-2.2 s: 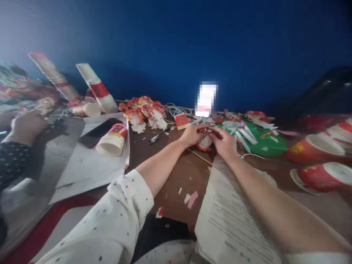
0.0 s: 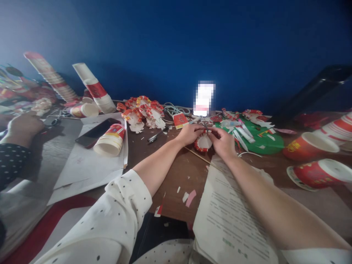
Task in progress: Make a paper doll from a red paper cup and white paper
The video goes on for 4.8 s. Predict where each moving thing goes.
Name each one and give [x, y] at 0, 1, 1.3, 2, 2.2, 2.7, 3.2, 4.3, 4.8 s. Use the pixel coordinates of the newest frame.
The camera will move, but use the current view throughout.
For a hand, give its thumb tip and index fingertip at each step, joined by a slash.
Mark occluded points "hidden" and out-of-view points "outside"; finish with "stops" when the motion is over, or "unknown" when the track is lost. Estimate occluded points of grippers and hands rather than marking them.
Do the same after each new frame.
red and white paper doll cutout: [203, 141] [203, 141] [202, 142] [212, 130] [207, 132] [209, 128] [206, 124] stops
left hand: [204, 130]/[207, 129] [203, 135]/[207, 127] [203, 136]/[208, 132] [214, 134]/[210, 123] [204, 135]/[205, 127] [205, 130]/[200, 118] [202, 127]/[200, 120] stops
right hand: [208, 133]/[207, 129] [207, 134]/[205, 131] [206, 137]/[205, 132] [221, 126]/[224, 122] [213, 129]/[217, 122] [209, 131]/[212, 130] [208, 132]/[209, 125] [210, 130]/[213, 124] [210, 130]/[213, 124]

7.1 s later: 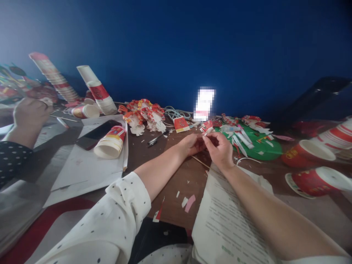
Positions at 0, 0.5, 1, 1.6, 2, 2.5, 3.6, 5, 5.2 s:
red and white paper doll cutout: [207, 131] [206, 128] [208, 128] [208, 128] [209, 128] [209, 129] [196, 125] [191, 129] [193, 129]
thin wooden stick: [200, 161] [200, 161] [200, 161] [200, 161] [200, 161] [200, 161] [200, 161] [224, 141] [232, 135]
left hand: [205, 137]/[208, 135] [203, 131]/[202, 130] [207, 133]/[205, 129] [208, 134]/[205, 129] [208, 135]/[206, 129] [207, 135]/[206, 129] [194, 127]/[193, 124] [189, 133]/[187, 130] [189, 131]/[186, 129]
right hand: [205, 138]/[207, 136] [210, 133]/[210, 134] [214, 131]/[213, 134] [208, 134]/[209, 136] [211, 133]/[211, 136] [212, 133]/[212, 137] [205, 140]/[203, 140] [224, 136]/[224, 134] [228, 134]/[230, 126]

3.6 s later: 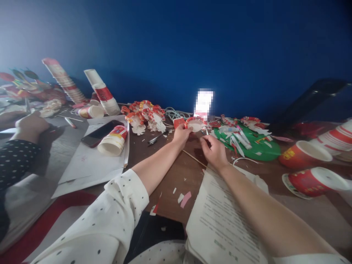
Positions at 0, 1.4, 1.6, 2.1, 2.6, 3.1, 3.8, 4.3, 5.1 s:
black-handled scissors: [207, 145] [207, 145] [207, 145] [209, 145] [209, 146] [215, 138] [210, 137] stops
thin wooden stick: [195, 159] [221, 141] [229, 135] hidden hidden hidden hidden hidden [225, 137]
left hand: [193, 127]/[192, 124] [187, 133]/[185, 130] [187, 131]/[185, 129] [188, 126]/[186, 130] [187, 130]/[183, 130] [185, 130]/[184, 130] [191, 134]/[189, 131] [188, 131]/[188, 132] [194, 133]/[193, 134]
right hand: [202, 139]/[200, 140] [222, 136]/[221, 134] [225, 134]/[228, 127] [210, 141]/[211, 136] [208, 143]/[211, 136] [213, 135]/[213, 131] [203, 136]/[205, 133] [206, 134]/[206, 131] [203, 135]/[206, 132]

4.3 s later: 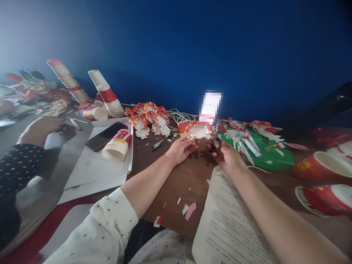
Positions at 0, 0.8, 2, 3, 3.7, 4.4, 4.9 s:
red and white paper doll cutout: [199, 131] [204, 133] [195, 128] hidden [204, 124] [195, 124] [201, 120]
black-handled scissors: [216, 139] [217, 140] [216, 141] [214, 143] [212, 142] [210, 146] [207, 146]
right hand: [213, 141]/[213, 138] [210, 144]/[213, 139] [212, 141]/[211, 140] [209, 144]/[209, 143] [208, 145]/[206, 144] [210, 151]/[213, 149] [213, 152]/[211, 145]

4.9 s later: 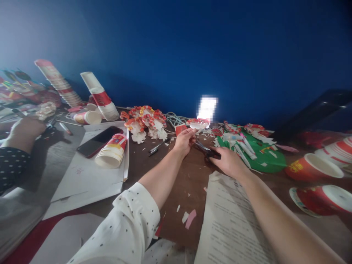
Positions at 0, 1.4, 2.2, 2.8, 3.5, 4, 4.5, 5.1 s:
red and white paper doll cutout: [198, 125] [195, 126] [194, 130] [191, 127] [194, 123] [196, 124] stops
right hand: [210, 156]/[208, 149] [207, 156]/[205, 151] [211, 161]/[207, 151] [215, 163]/[207, 155] [204, 155]/[201, 148] [206, 152]/[203, 146] stops

